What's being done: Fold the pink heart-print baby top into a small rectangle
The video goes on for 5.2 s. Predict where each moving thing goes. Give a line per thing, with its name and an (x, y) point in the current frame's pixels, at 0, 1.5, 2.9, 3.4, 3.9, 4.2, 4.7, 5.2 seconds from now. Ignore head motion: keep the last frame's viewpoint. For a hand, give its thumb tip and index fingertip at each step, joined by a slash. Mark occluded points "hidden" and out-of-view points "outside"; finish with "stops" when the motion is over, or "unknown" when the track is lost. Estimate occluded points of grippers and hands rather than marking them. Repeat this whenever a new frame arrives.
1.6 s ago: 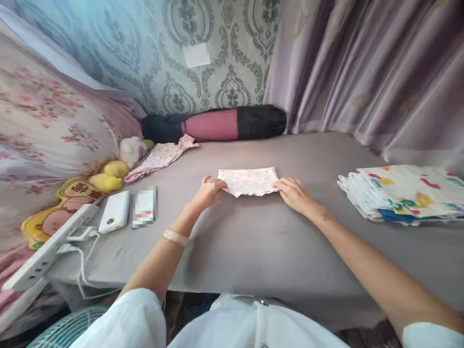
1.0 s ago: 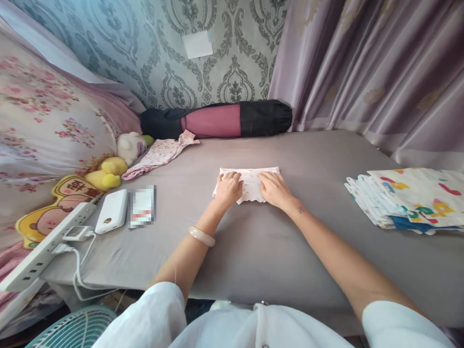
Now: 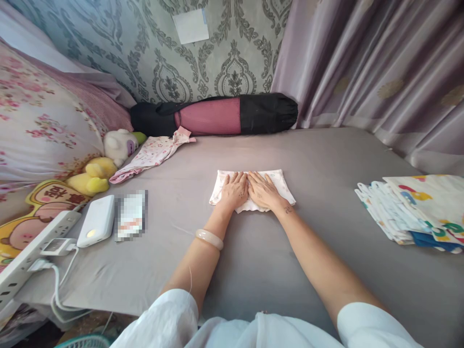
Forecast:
left hand: (246, 184)/(246, 175) (236, 181)/(229, 174) (198, 175)/(204, 176) stops
right hand: (250, 186)/(247, 175) (261, 182)/(264, 173) (254, 183)/(257, 174) (239, 183)/(243, 173) (233, 184)/(238, 174) (228, 184)/(233, 174) (218, 181)/(222, 171) (215, 184)/(217, 173)

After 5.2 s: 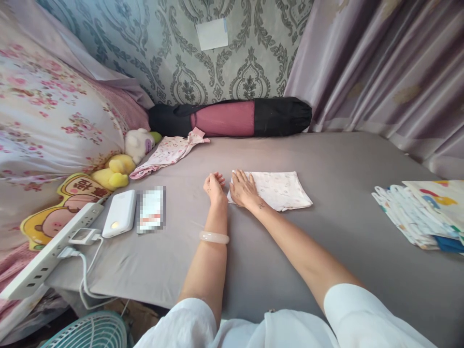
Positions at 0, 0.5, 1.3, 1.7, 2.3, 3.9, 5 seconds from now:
folded pale pink printed garment: (269, 189) (269, 189) (269, 189) (269, 189) (269, 189) (274, 195) outside
left hand: (212, 172)/(217, 174) (215, 171)/(219, 173) (244, 181)/(249, 177) (250, 184)/(252, 179) (253, 185)/(249, 177) (247, 178)/(236, 181) (439, 180)/(416, 181)
right hand: (230, 183)/(232, 173) (231, 186)/(231, 176) (252, 184)/(253, 175) (258, 184)/(259, 175) (270, 184)/(272, 175) (299, 188)/(297, 189) outside

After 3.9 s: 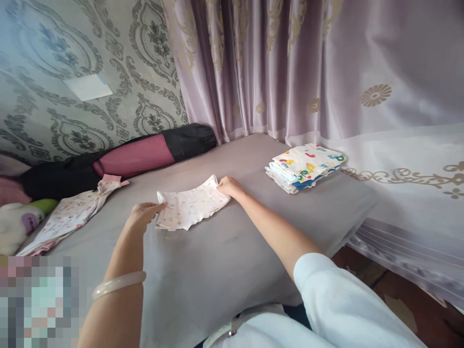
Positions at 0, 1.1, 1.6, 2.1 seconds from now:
folded pale pink printed garment: (191, 205) (291, 148) (315, 148) (307, 157)
left hand: (170, 202)/(161, 209) (267, 154)/(261, 157) (294, 155)/(285, 160) (288, 164)/(282, 168)
right hand: (219, 190)/(219, 191) (320, 122)/(315, 129) unknown

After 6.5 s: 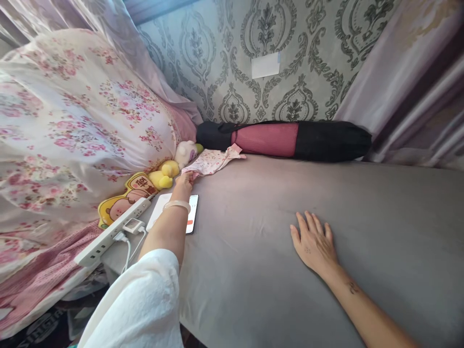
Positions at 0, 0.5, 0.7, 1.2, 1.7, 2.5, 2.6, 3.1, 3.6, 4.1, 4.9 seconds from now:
pink heart-print baby top: hidden (220, 160) (231, 163) (272, 182) (305, 195) (309, 224) (311, 225) (314, 236) (311, 233) (324, 231) (354, 240)
right hand: (294, 227)/(298, 214) (294, 227)/(297, 215) (293, 227)/(297, 215) (302, 224)/(307, 208) (318, 220)/(325, 201) (350, 212)/(331, 216) (350, 213)/(336, 218) (341, 216)/(332, 200) (335, 213)/(329, 209) (380, 206)/(384, 207) (449, 237)/(419, 228)

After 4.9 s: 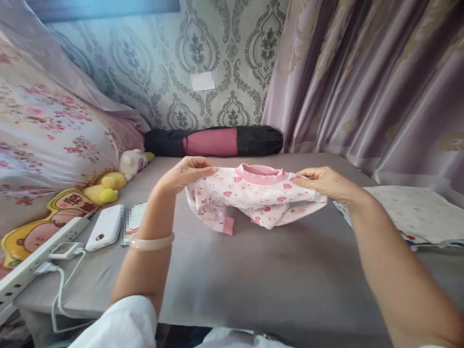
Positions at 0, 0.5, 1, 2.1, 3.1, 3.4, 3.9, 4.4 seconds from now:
pink heart-print baby top: (257, 195) (259, 176) (253, 146) (260, 155) (254, 163) (253, 165) (257, 160) (261, 185)
left hand: (220, 171)/(215, 173) (205, 133)/(203, 134) (202, 94)/(198, 101) (212, 124)/(210, 126) (215, 126)/(211, 129) (214, 118)/(209, 125) (203, 125)/(204, 124) (183, 117)/(180, 117)
right hand: (293, 180)/(291, 182) (317, 136)/(319, 137) (320, 100)/(320, 105) (315, 122)/(308, 130) unknown

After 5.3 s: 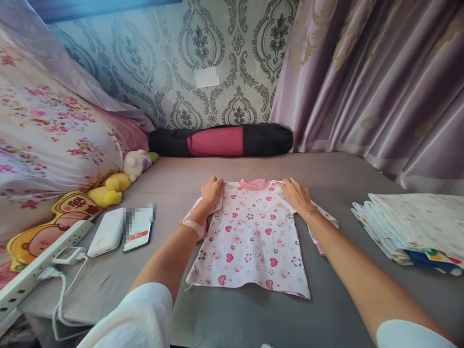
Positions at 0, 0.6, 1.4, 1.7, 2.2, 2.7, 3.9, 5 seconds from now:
pink heart-print baby top: (252, 235) (251, 230) (249, 226) (248, 225) (249, 226) (247, 226) (246, 223) (249, 222)
left hand: (224, 183)/(223, 185) (226, 180)/(224, 182) (201, 191)/(199, 194) (199, 186)/(196, 187) (178, 179)/(178, 178) (178, 184)/(178, 178) (229, 200)/(228, 191) (227, 204)/(224, 194)
right hand: (281, 184)/(281, 185) (278, 183)/(280, 185) (228, 192)/(226, 187) (224, 192)/(225, 185) (218, 194)/(225, 185) (217, 195)/(224, 185) (317, 214)/(316, 215) (320, 218)/(320, 217)

